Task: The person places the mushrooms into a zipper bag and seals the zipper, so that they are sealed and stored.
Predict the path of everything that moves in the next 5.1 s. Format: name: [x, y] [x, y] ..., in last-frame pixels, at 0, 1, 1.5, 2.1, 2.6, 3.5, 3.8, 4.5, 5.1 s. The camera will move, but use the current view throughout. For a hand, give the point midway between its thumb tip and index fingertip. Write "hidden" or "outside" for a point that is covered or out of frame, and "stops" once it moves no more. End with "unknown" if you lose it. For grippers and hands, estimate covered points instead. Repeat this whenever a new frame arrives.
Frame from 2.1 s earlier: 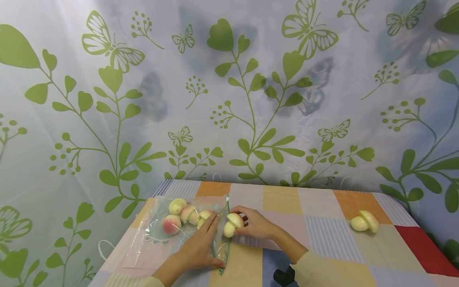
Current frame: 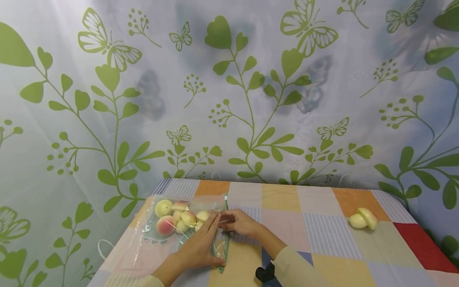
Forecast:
right hand: [221, 223] [242, 217] [252, 214] [266, 212] [285, 209] [320, 209] [333, 208] [365, 209] [364, 216]

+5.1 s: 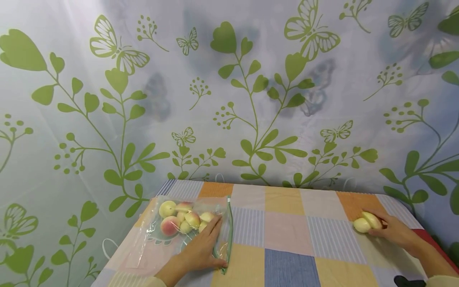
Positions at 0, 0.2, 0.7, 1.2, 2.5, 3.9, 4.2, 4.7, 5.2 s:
pale yellow toy mushroom: [367, 222] [367, 223] [366, 221] [356, 217] [315, 215] [275, 214] [269, 216] [258, 218] [245, 220]
right hand: [369, 219] [370, 220] [370, 218] [358, 214] [317, 214] [276, 215] [270, 216] [259, 218] [246, 221]

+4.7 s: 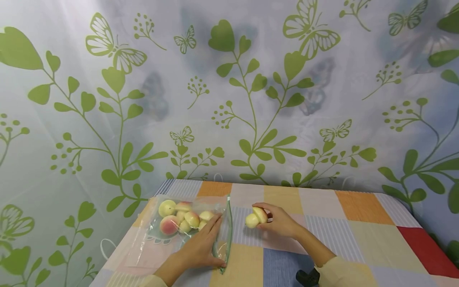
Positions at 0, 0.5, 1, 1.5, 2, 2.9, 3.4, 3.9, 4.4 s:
pale yellow toy mushroom: [256, 218] [243, 220] [235, 224] [231, 222] [231, 221] [224, 221] [221, 219] [215, 217] [209, 219]
left hand: [227, 241] [227, 241] [224, 232] [224, 233] [221, 234] [222, 229] stops
right hand: [257, 217] [244, 220] [236, 223] [232, 222] [232, 222] [225, 224] [224, 226] [224, 227] [220, 224]

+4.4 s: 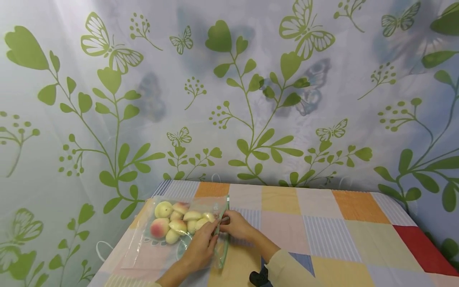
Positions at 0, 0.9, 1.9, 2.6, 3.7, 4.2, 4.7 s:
left hand: [222, 229] [222, 229] [226, 237] [228, 247] [225, 222] [225, 188] [223, 193]
right hand: [219, 225] [218, 227] [231, 219] [231, 211] [229, 213] stops

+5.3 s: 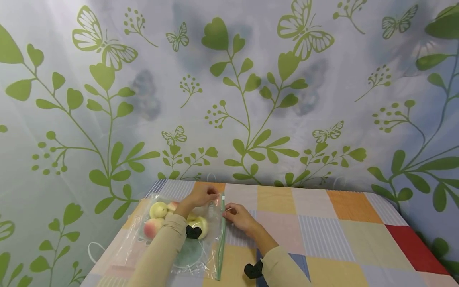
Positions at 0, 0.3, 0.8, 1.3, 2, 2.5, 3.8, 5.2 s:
right hand: [225, 214] [225, 211] [226, 201] [226, 200] [225, 202] [225, 205] [225, 212] [224, 223]

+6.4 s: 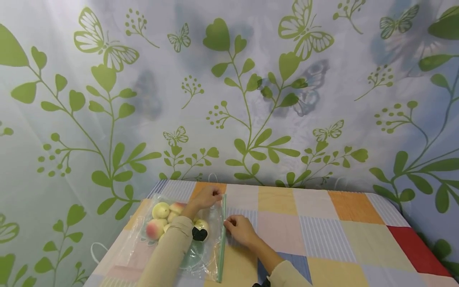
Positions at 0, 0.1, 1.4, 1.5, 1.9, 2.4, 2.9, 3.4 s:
right hand: [228, 226] [228, 226] [228, 232] [227, 233] [227, 237] [226, 240] [226, 245] [225, 250]

